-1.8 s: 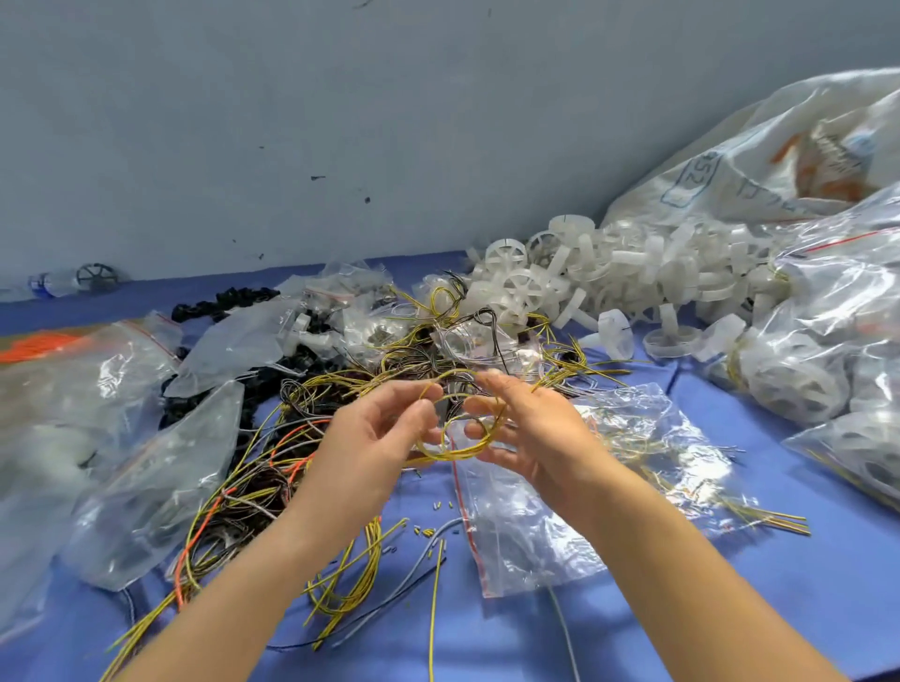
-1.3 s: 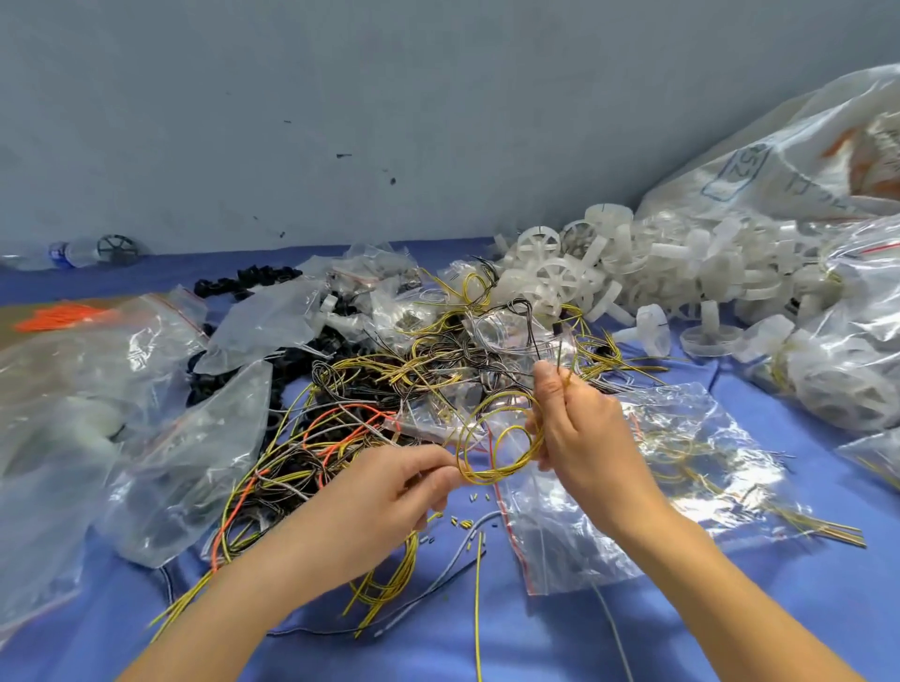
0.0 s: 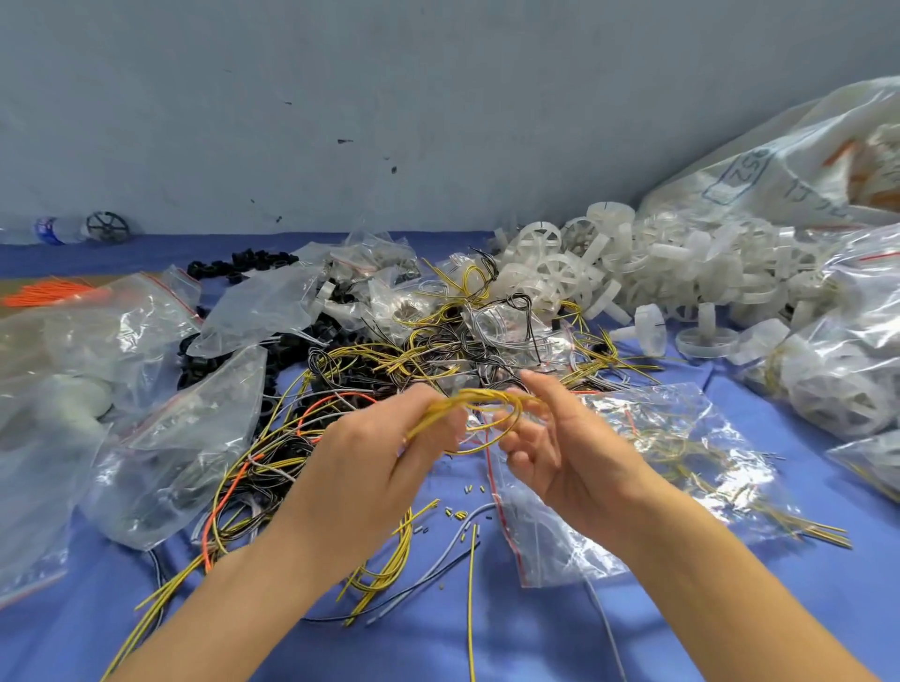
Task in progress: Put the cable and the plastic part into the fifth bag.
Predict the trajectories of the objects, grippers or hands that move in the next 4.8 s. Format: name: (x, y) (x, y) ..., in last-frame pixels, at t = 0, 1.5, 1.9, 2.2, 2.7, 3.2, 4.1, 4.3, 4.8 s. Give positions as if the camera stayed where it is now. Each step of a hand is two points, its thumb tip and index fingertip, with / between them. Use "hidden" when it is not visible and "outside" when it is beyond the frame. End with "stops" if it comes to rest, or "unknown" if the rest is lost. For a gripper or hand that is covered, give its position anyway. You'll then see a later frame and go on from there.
coiled yellow cable: (475, 415) (460, 411) (450, 377) (458, 367) (479, 372) (458, 393) (531, 437) (559, 443) (632, 458)
clear zip bag with red seal: (640, 481) (640, 481) (640, 481) (640, 481) (640, 481) (640, 481) (661, 448) (671, 442) (679, 443)
left hand: (462, 411)/(454, 437) (419, 392)/(446, 416) (485, 411)/(511, 414) (474, 402)/(515, 415) (461, 378)/(525, 415) (454, 420)/(445, 462) (519, 464)/(502, 502) (584, 486)/(601, 537) unknown
right hand: (509, 371)/(498, 389) (481, 376)/(440, 406) (463, 382)/(431, 387) (452, 380)/(433, 380) (459, 388)/(450, 373) (482, 410)/(458, 400) (589, 419)/(585, 415) (582, 428)/(582, 436) (568, 423)/(554, 422)

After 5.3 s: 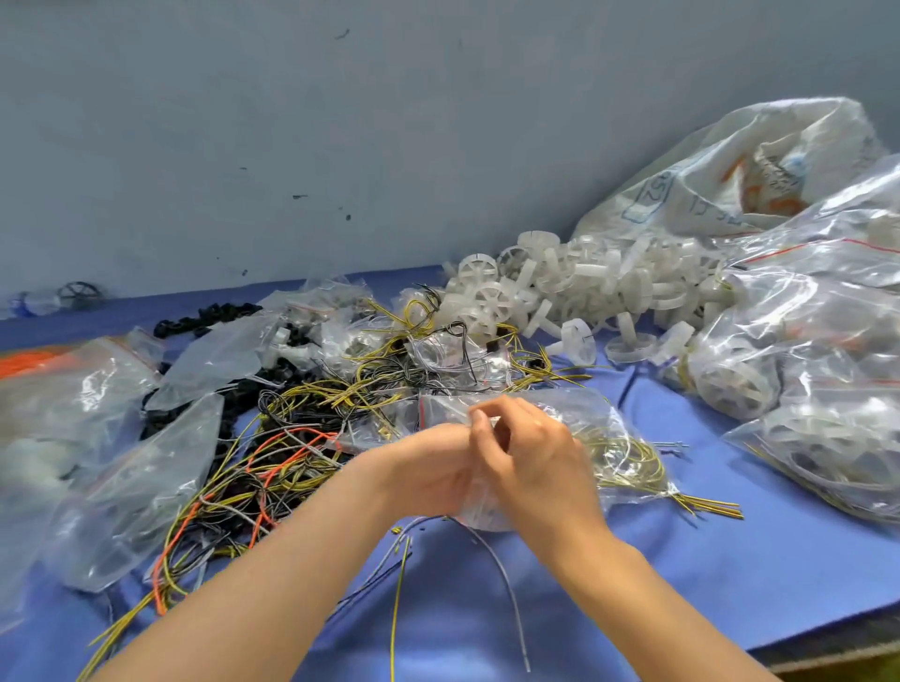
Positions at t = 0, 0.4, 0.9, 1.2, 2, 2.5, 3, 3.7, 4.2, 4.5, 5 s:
clear zip bag with red seal: (555, 453) (534, 483) (523, 490) stops
coiled grey cable: hidden hidden hidden hidden hidden hidden (329, 449) (339, 486) (363, 489) (369, 496) (404, 442)
looped yellow cable: hidden hidden hidden hidden hidden hidden (304, 438) (310, 441) (326, 434) (342, 434) (322, 433)
left hand: (530, 458)/(548, 479) (310, 423)/(334, 424) (311, 487)/(329, 476) (309, 500)/(319, 470) (320, 497)/(311, 495) (356, 492)/(299, 499) (327, 441)/(320, 473) (307, 433)/(338, 443) (322, 429)/(346, 435) (348, 423)/(366, 429) (355, 410)/(361, 385)
right hand: (475, 414)/(476, 421) (417, 439)/(450, 479) (398, 450)/(431, 488) (390, 454)/(423, 492) (390, 460)/(422, 499) (385, 482)/(419, 521) (370, 453)/(375, 471) (342, 453)/(352, 452) (373, 442)/(357, 445) (383, 479)/(374, 460) (430, 433)/(415, 409)

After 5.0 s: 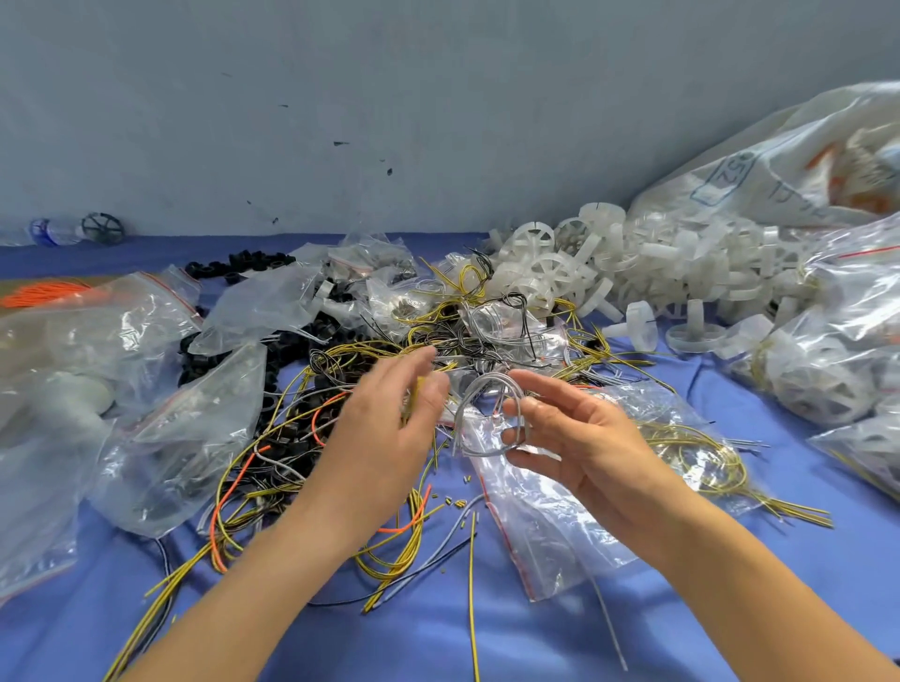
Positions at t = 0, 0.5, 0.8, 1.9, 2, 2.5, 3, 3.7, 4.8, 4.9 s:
clear zip bag with red seal: (619, 481) (619, 481) (619, 481) (619, 481) (619, 481) (619, 481) (619, 481) (639, 455) (615, 455) (617, 455)
coiled grey cable: (489, 415) (484, 445) (478, 456) (495, 432) (498, 427) (490, 429) (484, 405) (454, 397) hidden hidden
looped yellow cable: (415, 397) (492, 483) stops
left hand: (441, 375)/(440, 348) (475, 424)/(489, 411) (477, 433)/(484, 424) (441, 436)/(461, 419) (445, 430)/(460, 402) (444, 419)/(449, 418) (426, 402)/(426, 411) (411, 405)/(423, 413) (516, 455)/(524, 461) (519, 456)/(534, 464)
right hand: (521, 408)/(502, 380) (511, 404)/(478, 402) (504, 418)/(477, 413) (530, 401)/(508, 397) (537, 399)/(517, 394) (528, 407)/(508, 401) (550, 391)/(532, 383) (560, 489)/(556, 466) (536, 456)/(549, 467) (535, 448)/(542, 454)

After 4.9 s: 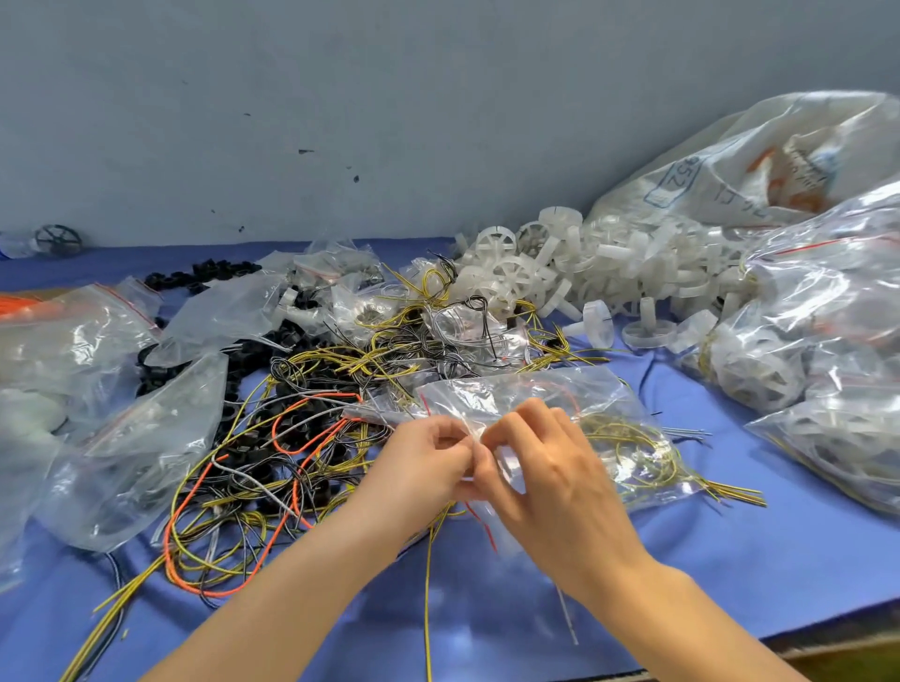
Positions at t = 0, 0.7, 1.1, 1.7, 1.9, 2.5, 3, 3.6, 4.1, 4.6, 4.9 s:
coiled yellow cable: (633, 453) (660, 471) (643, 472) stops
clear zip bag with red seal: (557, 446) (585, 458) (563, 464) (549, 475) (554, 473) (551, 480) stops
coiled black cable: hidden hidden hidden hidden hidden hidden (315, 474) (299, 375) (373, 441) (403, 450) (418, 443)
right hand: (482, 443)/(490, 449) (479, 427)/(483, 433) (458, 443)/(472, 450) (434, 487)/(455, 498) (436, 487)/(459, 497) (428, 453)/(437, 458) (419, 454)/(409, 449) (436, 427)/(416, 418) (403, 445)/(390, 418) (441, 423)/(439, 428) (447, 418)/(459, 436)

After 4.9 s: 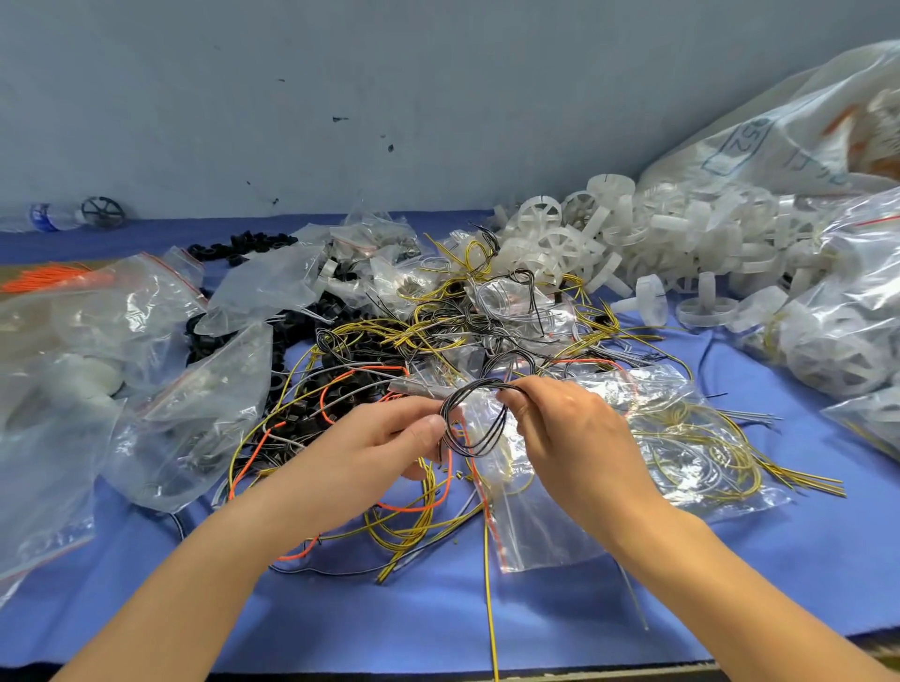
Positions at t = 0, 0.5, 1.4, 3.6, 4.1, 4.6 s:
coiled yellow cable: (710, 456) (710, 456) (710, 456) (717, 463) (709, 451) (683, 463)
clear zip bag with red seal: (622, 461) (622, 461) (622, 461) (645, 447) (639, 442) (596, 458)
coiled grey cable: (683, 463) (683, 463) (683, 463) (694, 464) (687, 457) (652, 464)
coiled black cable: (475, 418) (470, 404) (496, 395) hidden hidden (629, 433)
left hand: (438, 422)/(471, 418) (416, 394)/(442, 403) (460, 402)/(487, 418) unknown
right hand: (505, 393)/(516, 411) (518, 389)/(529, 407) (450, 426)/(458, 472) (530, 416)/(504, 388) (522, 399)/(500, 391) (471, 407)/(446, 392)

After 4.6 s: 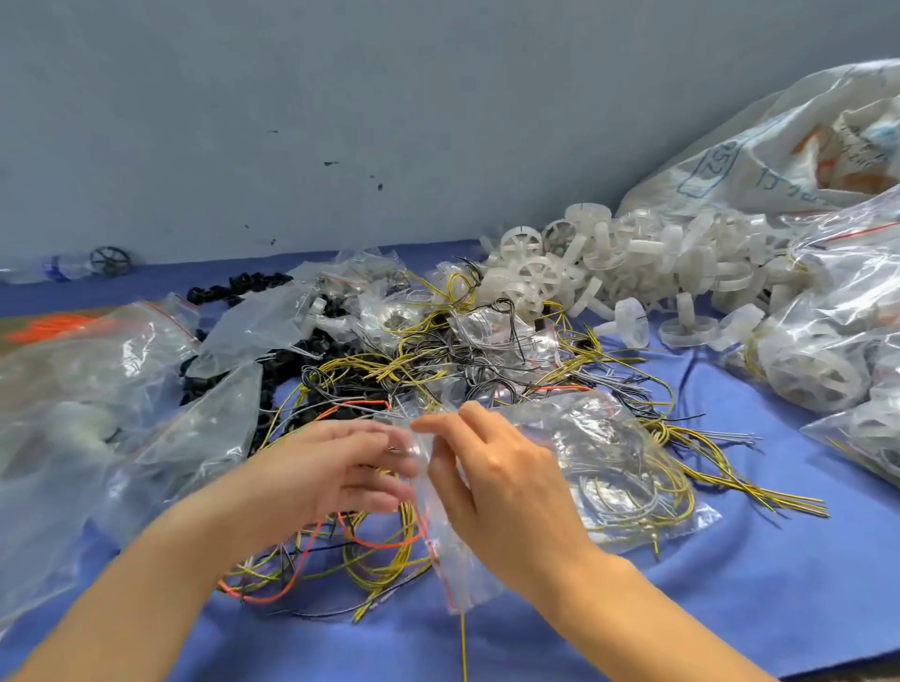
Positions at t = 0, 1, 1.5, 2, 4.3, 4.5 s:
left hand: (391, 443)/(414, 450) (329, 435)/(347, 420) (326, 418)/(318, 449) (314, 429)/(312, 440) unknown
right hand: (437, 442)/(416, 427) (432, 509)/(391, 487) (432, 518)/(414, 509) (455, 478)/(442, 497) (450, 453)/(426, 441) (450, 455)/(410, 416)

